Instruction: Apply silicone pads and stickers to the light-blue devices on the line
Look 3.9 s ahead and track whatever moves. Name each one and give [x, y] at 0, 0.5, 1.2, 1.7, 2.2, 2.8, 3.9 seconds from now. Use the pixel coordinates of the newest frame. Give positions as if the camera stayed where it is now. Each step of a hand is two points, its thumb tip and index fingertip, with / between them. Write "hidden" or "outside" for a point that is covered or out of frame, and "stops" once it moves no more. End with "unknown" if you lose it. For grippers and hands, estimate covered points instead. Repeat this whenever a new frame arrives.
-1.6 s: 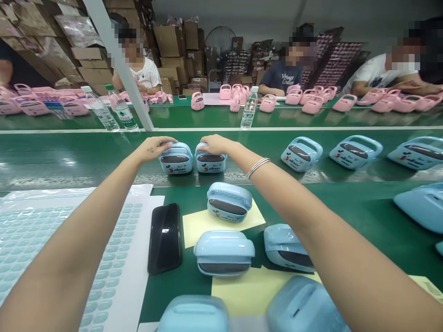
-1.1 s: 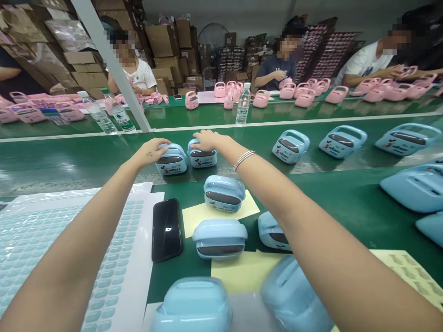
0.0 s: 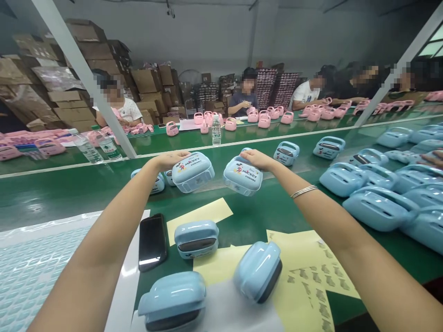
light-blue Mickey speaker: [243, 174] [227, 161] [222, 163] [219, 166] stops
light-blue Mickey speaker: [197, 239] [197, 239] [197, 239] [197, 239] [197, 239] [201, 237] [238, 153]
light-blue Mickey speaker: [258, 272] [258, 272] [258, 272] [258, 272] [258, 272] [256, 272] [271, 148]
light-blue Mickey speaker: [247, 152] [247, 152] [247, 152] [241, 160] [275, 190] [289, 200] [289, 200]
left hand: [197, 158]/[196, 163] [203, 167]/[204, 161] [201, 164]/[202, 158] [201, 168]/[198, 152] [203, 211]/[202, 202] [199, 230]/[203, 217] [245, 142]/[246, 139]
right hand: [238, 153]/[240, 163] [223, 152]/[221, 151] [218, 158]/[215, 157] [236, 152]/[238, 147] [278, 176]/[271, 170] [265, 289]/[253, 264] [270, 135]/[271, 134]

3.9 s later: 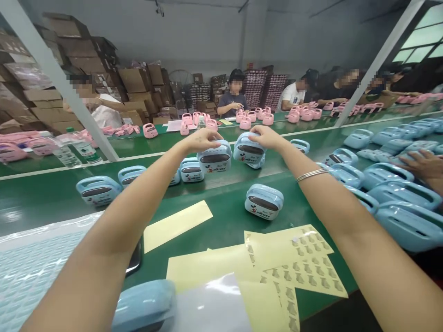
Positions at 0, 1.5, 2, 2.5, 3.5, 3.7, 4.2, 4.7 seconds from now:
light-blue Mickey speaker: [215, 156] [209, 168] stops
light-blue Mickey speaker: [249, 150] [232, 167] stops
light-blue Mickey speaker: [144, 307] [144, 307] [146, 308] [169, 207] [264, 158] [261, 161] [261, 171] [261, 171]
light-blue Mickey speaker: [300, 147] [268, 159] [282, 175] [299, 194] stops
left hand: [220, 145]/[222, 143] [189, 213]/[198, 198] [141, 320]/[153, 287] [165, 179]/[163, 192] [266, 155]/[263, 149] [262, 160]/[260, 154] [257, 173]/[265, 155] [215, 283]/[215, 248]
right hand: [247, 138]/[249, 137] [276, 156]/[274, 149] unknown

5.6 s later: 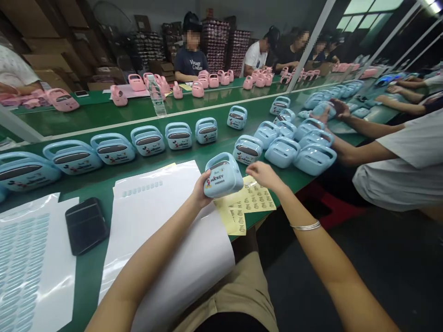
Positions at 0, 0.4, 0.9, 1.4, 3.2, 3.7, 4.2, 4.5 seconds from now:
light-blue Mickey speaker: [223, 176] [225, 169] [229, 170] [229, 169] hidden hidden [214, 152] [218, 155]
left hand: [212, 169]/[218, 169] [212, 164]/[221, 166] [216, 165]/[224, 166] [215, 158]/[223, 162] unknown
right hand: [245, 169]/[242, 171] [249, 183]/[249, 185] [248, 187]/[249, 188] [249, 183]/[253, 183] [242, 181]/[247, 181] [238, 174]/[242, 175] [251, 185]/[253, 187] [250, 189]/[251, 190]

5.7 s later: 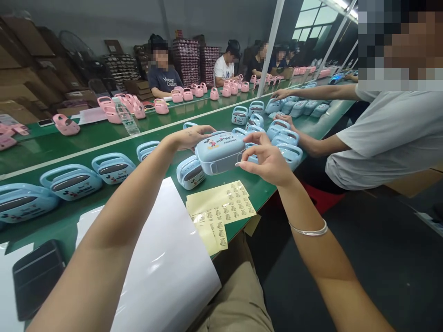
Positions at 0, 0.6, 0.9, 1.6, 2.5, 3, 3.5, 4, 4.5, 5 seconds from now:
light-blue Mickey speaker: [220, 153] [217, 156] [223, 155] [220, 163] stops
light-blue Mickey speaker: [190, 126] [190, 126] [190, 126] [190, 126] [183, 124] [161, 147] [114, 194] [152, 206] [162, 220] [158, 235]
left hand: [213, 137]/[218, 136] [210, 141]/[215, 139] [215, 140]/[217, 134] [222, 140]/[215, 136] [177, 114]/[178, 111] unknown
right hand: [239, 164]/[244, 166] [233, 162]/[236, 166] [245, 166]/[247, 169] [231, 190]/[232, 192] [231, 193]/[233, 194] [230, 188]/[232, 191] [228, 200]/[232, 199] [223, 213]/[231, 208] [190, 221]/[200, 217] [225, 186]/[228, 189]

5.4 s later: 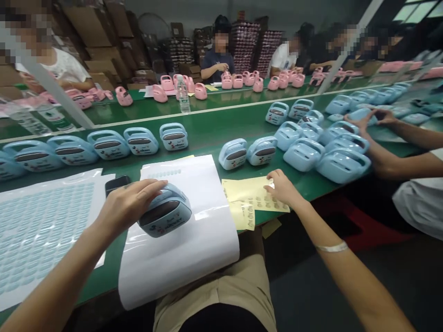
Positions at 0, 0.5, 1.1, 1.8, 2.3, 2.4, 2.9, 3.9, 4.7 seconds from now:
light-blue Mickey speaker: [165, 210] [119, 230] [158, 199] [161, 209] [162, 224] [162, 229] [163, 234] [174, 185] [174, 188]
white sheet with blue silicone pads: [181, 232] [178, 233] [173, 254] [174, 254] [177, 250] stops
left hand: [156, 193]/[166, 187] [92, 212]/[99, 203] [146, 178]/[146, 178] [153, 180]/[158, 180] unknown
right hand: [261, 186]/[261, 184] [169, 191]/[170, 175] [176, 250]/[171, 235] [172, 258]/[172, 243] [173, 266]/[175, 266] [181, 248]/[180, 235] [175, 227]/[172, 224] [190, 192]/[159, 211] [191, 197]/[186, 190]

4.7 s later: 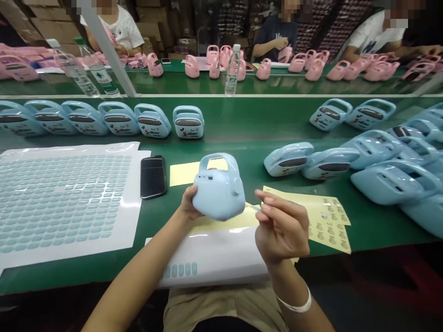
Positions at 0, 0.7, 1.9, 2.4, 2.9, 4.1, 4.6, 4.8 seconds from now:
light-blue Mickey speaker: [288, 160] [288, 160] [288, 160] [288, 160] [268, 161] [221, 191] [221, 190] [220, 176]
light-blue Mickey speaker: [219, 189] [222, 202] [209, 113] [194, 123] stops
left hand: [197, 186]/[213, 173] [200, 195]/[222, 179] [204, 171]/[220, 179] [210, 175]/[218, 178] [215, 183]/[216, 171] [204, 181]/[218, 181] [204, 182]/[215, 181] [207, 184]/[212, 175]
right hand: [253, 217]/[255, 212] [249, 207]/[249, 208] [200, 101]/[205, 100] [202, 122]/[203, 101] [263, 161]/[259, 156] [240, 194]/[238, 194] [242, 194]/[239, 191] [237, 199]/[245, 174]

